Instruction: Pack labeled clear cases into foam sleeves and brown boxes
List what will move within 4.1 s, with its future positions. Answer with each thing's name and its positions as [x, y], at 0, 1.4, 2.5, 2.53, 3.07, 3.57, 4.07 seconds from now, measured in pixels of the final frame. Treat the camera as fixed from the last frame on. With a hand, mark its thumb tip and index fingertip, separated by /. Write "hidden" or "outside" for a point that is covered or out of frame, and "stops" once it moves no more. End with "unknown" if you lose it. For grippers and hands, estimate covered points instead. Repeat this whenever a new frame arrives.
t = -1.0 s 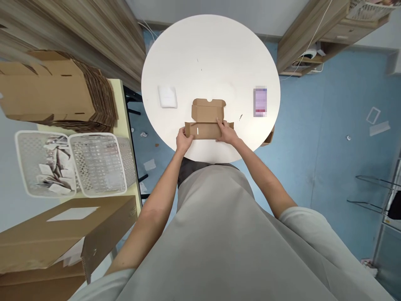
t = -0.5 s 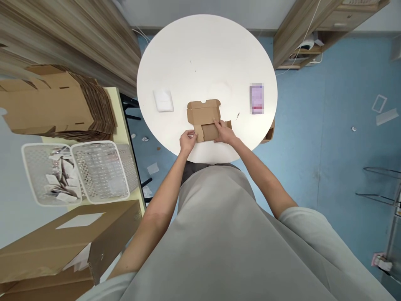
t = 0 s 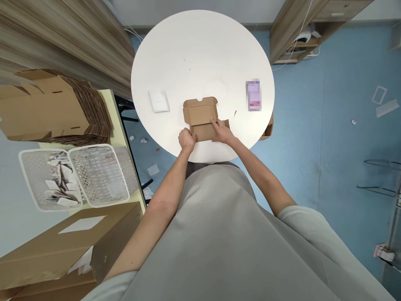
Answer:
white foam sleeve packet: [159, 101] [159, 101] [162, 100] [164, 101] [197, 142] [208, 133] [208, 132]
left hand: [192, 136]/[192, 134] [198, 134]/[196, 132] [162, 106]/[153, 102] [162, 107]/[153, 102] [196, 143]/[191, 135] [204, 132]/[204, 130] [203, 130]/[203, 130]
right hand: [210, 141]/[210, 117] [221, 132]/[220, 132] [237, 137]/[239, 135] [236, 137]/[238, 135] [196, 141]/[202, 133] [212, 132]/[214, 134] [213, 130]/[213, 131]

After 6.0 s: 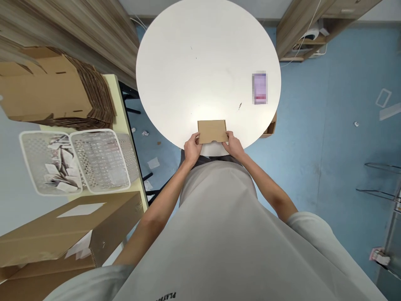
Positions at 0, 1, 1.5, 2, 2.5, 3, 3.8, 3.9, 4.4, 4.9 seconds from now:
brown cardboard mailer box: [212, 131] [214, 128] [214, 126] [214, 127] [213, 127] [227, 128] [291, 148] [295, 143] [288, 117] [272, 112]
left hand: [202, 142]/[201, 133] [199, 127]/[201, 123] [201, 129]/[201, 123] [199, 128]/[198, 124] [198, 127]/[197, 125] [210, 134]/[211, 128] [279, 152]/[279, 149] [284, 145]/[284, 142] [283, 113]/[282, 112] [268, 108]/[267, 107]

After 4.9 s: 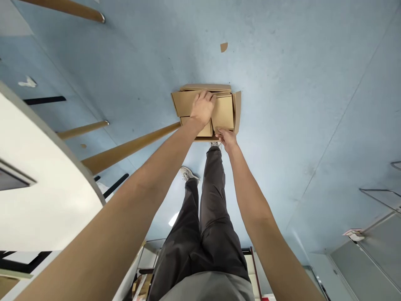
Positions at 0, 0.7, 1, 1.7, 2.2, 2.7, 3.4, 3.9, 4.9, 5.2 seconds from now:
left hand: [215, 102]/[218, 96] [218, 158]/[225, 152] [192, 251]/[200, 248] outside outside outside outside outside outside outside
right hand: [217, 128]/[219, 130] [223, 151]/[223, 149] [207, 232]/[214, 207] outside outside outside outside outside outside unknown

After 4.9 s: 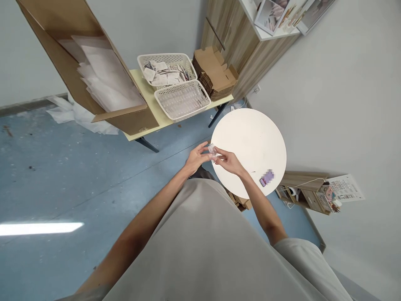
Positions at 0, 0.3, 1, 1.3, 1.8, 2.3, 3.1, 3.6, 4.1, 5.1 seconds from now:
clear hinged plastic case: [212, 152] [214, 149] [217, 145] [219, 144] [225, 138] stops
left hand: [213, 155]/[208, 142] [210, 153]/[209, 140] [211, 159]/[210, 140] [213, 155]/[212, 139] [203, 125]/[204, 118] [197, 100]/[196, 98] [180, 67]/[180, 66] [163, 73]/[162, 71] [178, 80]/[177, 79] [218, 113]/[217, 115]
right hand: [212, 158]/[211, 146] [220, 151]/[215, 145] [224, 137]/[221, 144] [224, 145]/[222, 151] [228, 136]/[227, 142] [227, 142]/[228, 144] [179, 77]/[180, 76] [172, 80]/[174, 75] unknown

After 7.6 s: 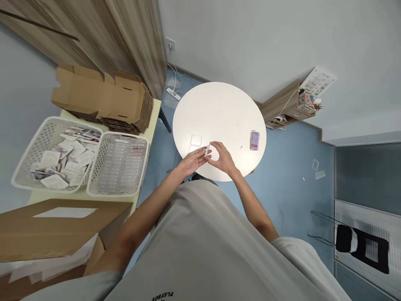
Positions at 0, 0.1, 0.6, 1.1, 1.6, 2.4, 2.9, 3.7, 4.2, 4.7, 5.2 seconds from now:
clear hinged plastic case: [195, 143] [195, 143] [195, 143] [195, 143] [195, 143] [196, 146] [197, 145] [197, 145] [196, 147] [200, 150] [200, 153]
small printed label card: [208, 151] [207, 150] [205, 152] [205, 149] [199, 149] [197, 151] [199, 149] [199, 149] [197, 151] [201, 152] [201, 153]
left hand: [206, 150]/[208, 148] [205, 151]/[206, 148] [200, 149]/[198, 150] [204, 156]/[199, 150] [193, 152]/[192, 150] [190, 151]/[190, 147] [224, 140]/[225, 137] unknown
right hand: [207, 157]/[207, 143] [205, 157]/[206, 143] [208, 151]/[208, 149] [202, 148]/[200, 146] [201, 151]/[200, 150] [207, 150]/[205, 149] [249, 139]/[246, 139] [221, 148]/[220, 146] [198, 145]/[198, 143] unknown

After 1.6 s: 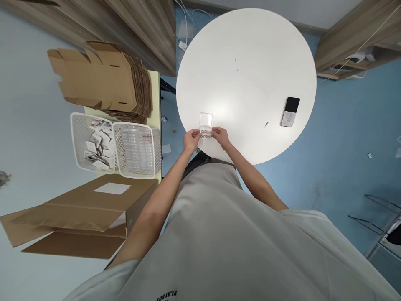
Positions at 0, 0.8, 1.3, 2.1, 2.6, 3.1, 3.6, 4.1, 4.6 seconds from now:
clear hinged plastic case: [206, 125] [205, 126] [206, 125] [206, 125] [206, 126] [208, 132] [210, 136] stops
left hand: [201, 134]/[201, 132] [200, 131]/[200, 126] [241, 115]/[244, 110] unknown
right hand: [211, 132]/[211, 130] [220, 130]/[218, 127] [281, 110]/[276, 109] [238, 126]/[237, 122] [210, 122]/[211, 119] unknown

